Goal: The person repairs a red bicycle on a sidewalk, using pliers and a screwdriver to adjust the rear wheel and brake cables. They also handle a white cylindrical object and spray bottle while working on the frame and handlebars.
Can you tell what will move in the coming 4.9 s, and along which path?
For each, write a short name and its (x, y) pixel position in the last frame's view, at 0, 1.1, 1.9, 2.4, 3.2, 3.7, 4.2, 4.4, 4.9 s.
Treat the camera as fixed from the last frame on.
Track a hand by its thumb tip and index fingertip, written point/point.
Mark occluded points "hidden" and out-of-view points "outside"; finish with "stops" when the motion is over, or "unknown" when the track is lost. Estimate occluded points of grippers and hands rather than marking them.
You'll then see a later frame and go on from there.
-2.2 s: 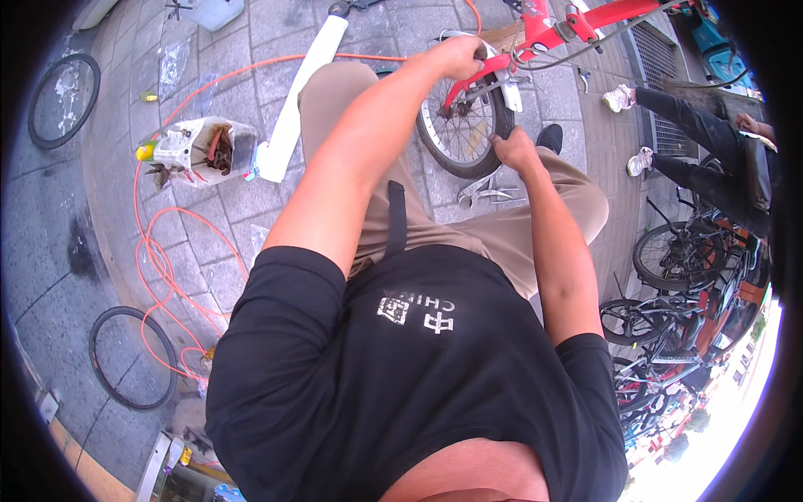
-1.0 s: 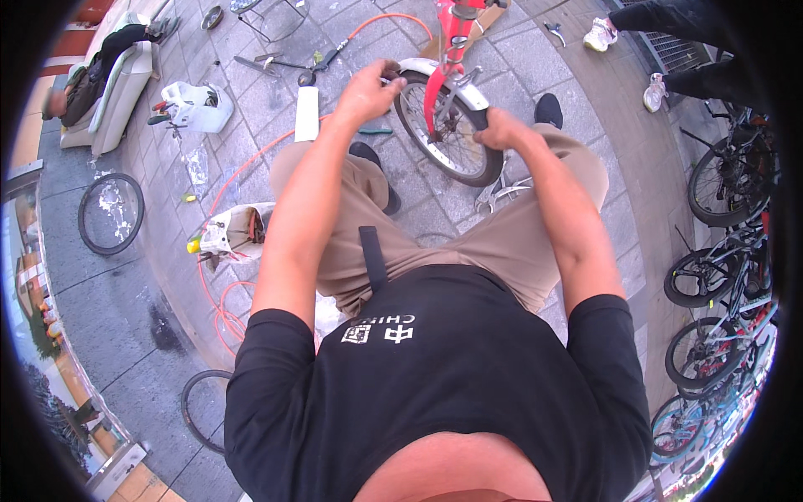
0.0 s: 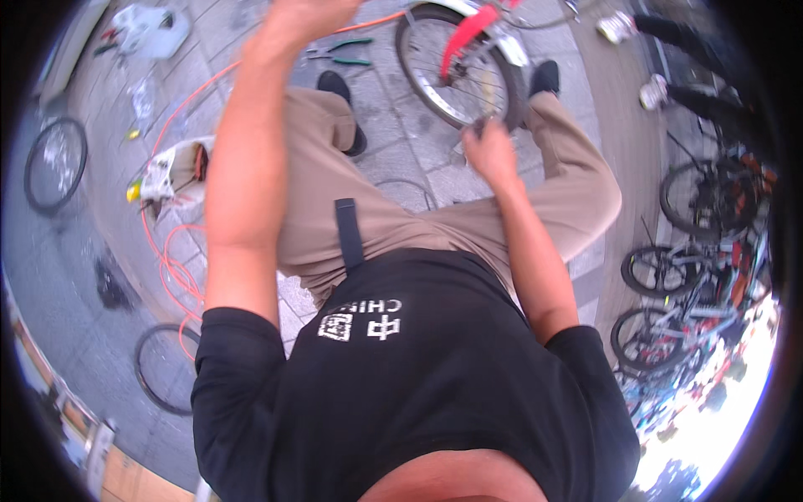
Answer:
red folding bicycle: (483, 23) (453, 78) (476, 67) (476, 60) (492, 10) stops
L-shaped metal hex wrench: (502, 147) (502, 147) (502, 147) (502, 147) (501, 143) (463, 112) (454, 85) (449, 81) (447, 80)
stool with round wire base: (401, 197) (373, 213) (380, 220) (361, 211) stops
left hand: outside (442, 10)/outside (451, 42)/(451, 21) (440, 55)/(444, 34) (437, 63)/(445, 43) (420, 77)/(414, 69) (457, 60)/(447, 75) (449, 56)/(441, 71) (450, 58)/(443, 69)
right hand: (465, 131)/(484, 127) (316, 238)/(323, 243) (319, 252)/(322, 246) (404, 161)/(403, 164) (477, 160)/(477, 156) (463, 123)/(466, 114) (458, 103)/(459, 100) (453, 101)/(451, 98) (452, 100)/(448, 95)

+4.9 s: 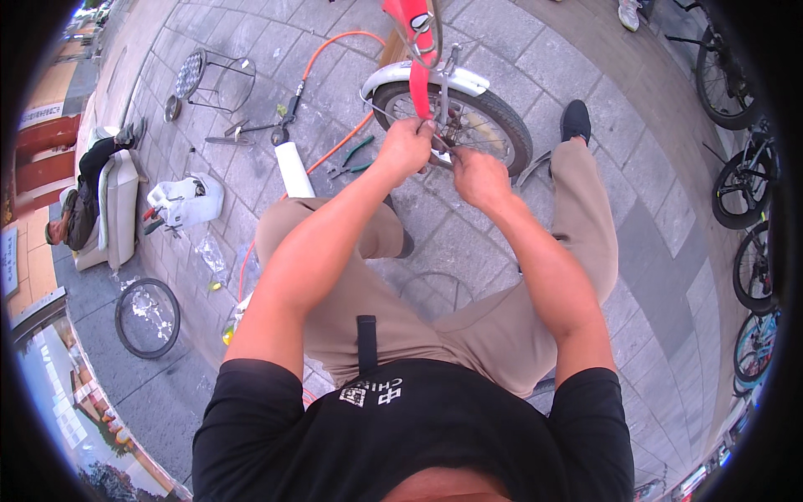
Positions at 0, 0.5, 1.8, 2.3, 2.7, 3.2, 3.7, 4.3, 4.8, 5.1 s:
red folding bicycle: (422, 60) (422, 60) (413, 34) stops
L-shaped metal hex wrench: (444, 144) (441, 143) (512, 35) (484, 51) (486, 51) (487, 59) (493, 61) (491, 71) (501, 61) (497, 65)
gray brake cable: (438, 28) (438, 28) outside outside outside outside outside outside outside (272, 1)
left hand: (432, 123)/(435, 136) (431, 120)/(435, 136) (422, 66)/(415, 64) (407, 63)/(409, 64) (394, 69)/(400, 65) (379, 74)/(386, 68) (389, 75)/(398, 64) (390, 77)/(399, 68) (399, 72)/(414, 66) (395, 77)/(404, 69)
right hand: (460, 160)/(456, 157) (459, 162)/(457, 160) (499, 30)/(487, 41) (482, 43)/(471, 57) (476, 51)/(466, 62) (477, 55)/(468, 65) (481, 60)/(469, 69) (484, 65)/(471, 69) (495, 56)/(481, 68) (496, 53)/(479, 69)

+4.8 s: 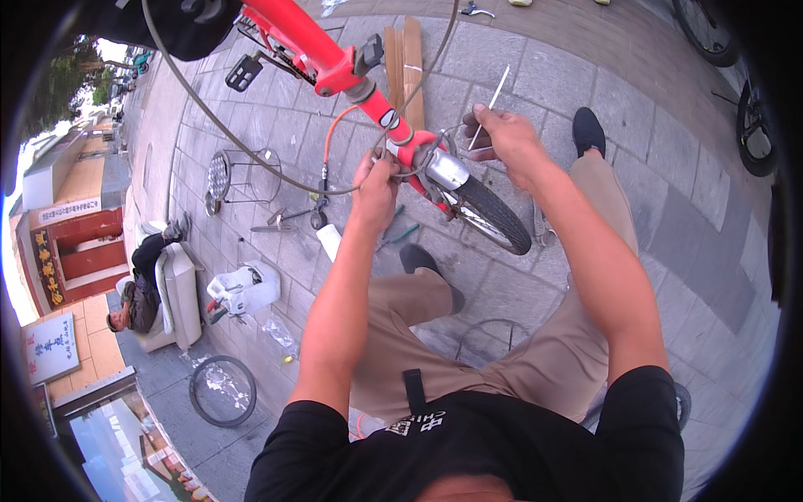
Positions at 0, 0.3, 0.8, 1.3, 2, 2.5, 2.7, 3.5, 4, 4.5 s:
L-shaped metal hex wrench: (489, 108) (485, 115) (491, 114) (488, 115) (454, 124) (418, 157) (470, 103) (487, 141) (479, 139) (479, 138)
gray brake cable: (238, 144) (255, 148) (259, 148) (257, 148) (259, 147) (270, 152) (275, 150) (270, 145) (273, 143) (286, 140)
left hand: (395, 160)/(407, 149) (394, 163)/(401, 151) (394, 164)/(401, 154) (396, 164)/(403, 149) (399, 164)/(404, 151) (397, 163)/(399, 155) (400, 158)/(403, 147) (421, 163)/(422, 153) stops
right hand: (479, 109)/(472, 124) (479, 107)/(469, 127) (483, 109)/(475, 129) (479, 109)/(472, 127) (452, 121)/(449, 111) (448, 165)/(425, 148) (485, 121)/(480, 103) (501, 152)/(493, 144) (498, 146)/(486, 148) (499, 152)/(499, 146)

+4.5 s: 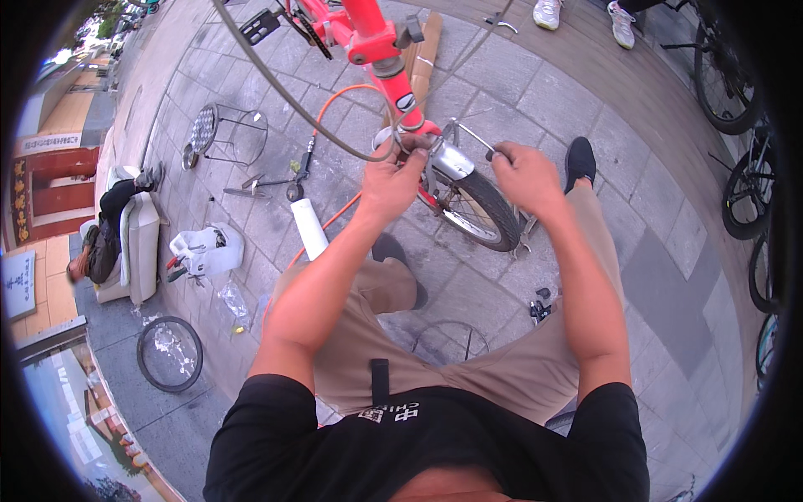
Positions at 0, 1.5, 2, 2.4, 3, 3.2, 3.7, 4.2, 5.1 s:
L-shaped metal hex wrench: (482, 142) (481, 129) (478, 127) (485, 136) (518, 101) (487, 102) (529, 130) (487, 159) (448, 153)
gray brake cable: (291, 100) (356, 76) outside (287, 13) (494, 81) (474, 146) (471, 168) (412, 105) (341, 145)
left hand: (422, 152)/(426, 146) (433, 156)/(438, 146) (415, 136)/(431, 128) (417, 134)/(436, 131) (451, 166)/(464, 158) (461, 180)/(471, 165) (452, 188)/(460, 171) (435, 174)/(438, 164) (376, 150)/(392, 155)
right hand: (498, 159)/(498, 154) (500, 146)/(507, 148) (500, 148)/(495, 138) (489, 143)/(481, 134) (494, 110)/(492, 132) (466, 110)/(466, 136) (497, 125)/(486, 156) (466, 163)/(456, 152) (432, 164)/(430, 173)

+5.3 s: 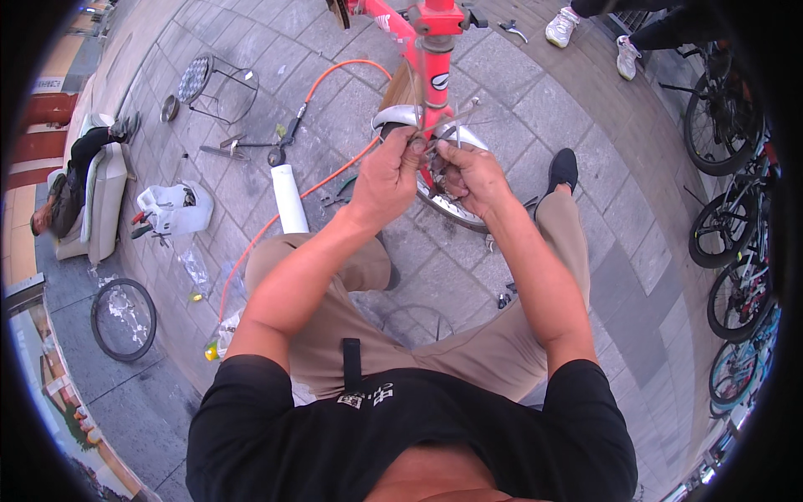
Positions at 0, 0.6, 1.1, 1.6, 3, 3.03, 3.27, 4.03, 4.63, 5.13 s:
L-shaped metal hex wrench: (458, 141) (442, 141) (512, 225) hidden (515, 342) (514, 345) (503, 344) (490, 349) (494, 342) (458, 354)
gray brake cable: (417, 94) (402, 114) (368, 173) hidden hidden hidden (478, 323) (445, 322) (451, 314) (462, 271)
left hand: (413, 136)/(416, 137) (376, 124)/(385, 129) (367, 172)/(387, 185) (363, 211)/(383, 214) (498, 354)/(494, 341) (494, 354)/(491, 340) (476, 355)/(472, 340) (437, 374)/(431, 364) (443, 363)/(430, 356) (443, 340)/(436, 330)
right hand: (441, 143)/(440, 153) (429, 154)/(428, 155) (512, 201)/(489, 207) (458, 301)/(443, 289) (517, 358)/(518, 346) (516, 358)/(516, 346) (509, 356)/(509, 345) (466, 371)/(463, 359) (462, 364)/(467, 348) (451, 361)/(458, 352)

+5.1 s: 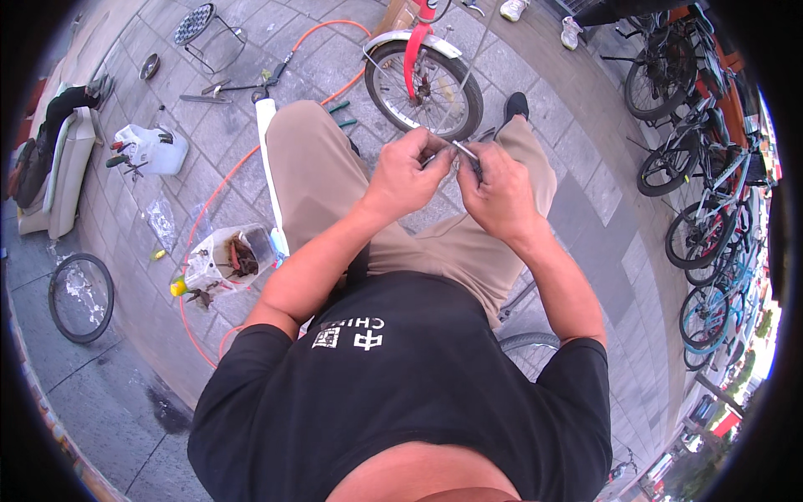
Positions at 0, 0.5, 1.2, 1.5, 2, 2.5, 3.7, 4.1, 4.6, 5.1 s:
L-shaped metal hex wrench: (468, 153) (488, 148) (456, 166) (467, 151) (514, 148) (517, 134) (516, 150) (504, 154) (450, 131) (458, 148)
gray brake cable: (462, 85) (453, 94) (448, 88) (446, 81) (456, 91) (465, 95) (455, 92) (439, 82) (434, 97) (441, 124)
left hand: (450, 155)/(441, 151) (447, 169)/(441, 169) (449, 162)/(438, 155) (456, 156)/(445, 149) (455, 177)/(458, 161) (457, 167)/(463, 160) (456, 162)/(464, 151) (432, 186)/(443, 171) (447, 213)/(454, 202) (421, 160)/(418, 145)
right hand: (462, 163)/(468, 150) (469, 171)/(469, 170) (464, 172)/(467, 161) (468, 161)/(470, 153) (500, 169)/(499, 160) (498, 150)/(500, 151) (477, 158)/(482, 154) (493, 162)/(496, 165) (433, 109)/(417, 115) (452, 101)/(437, 102)

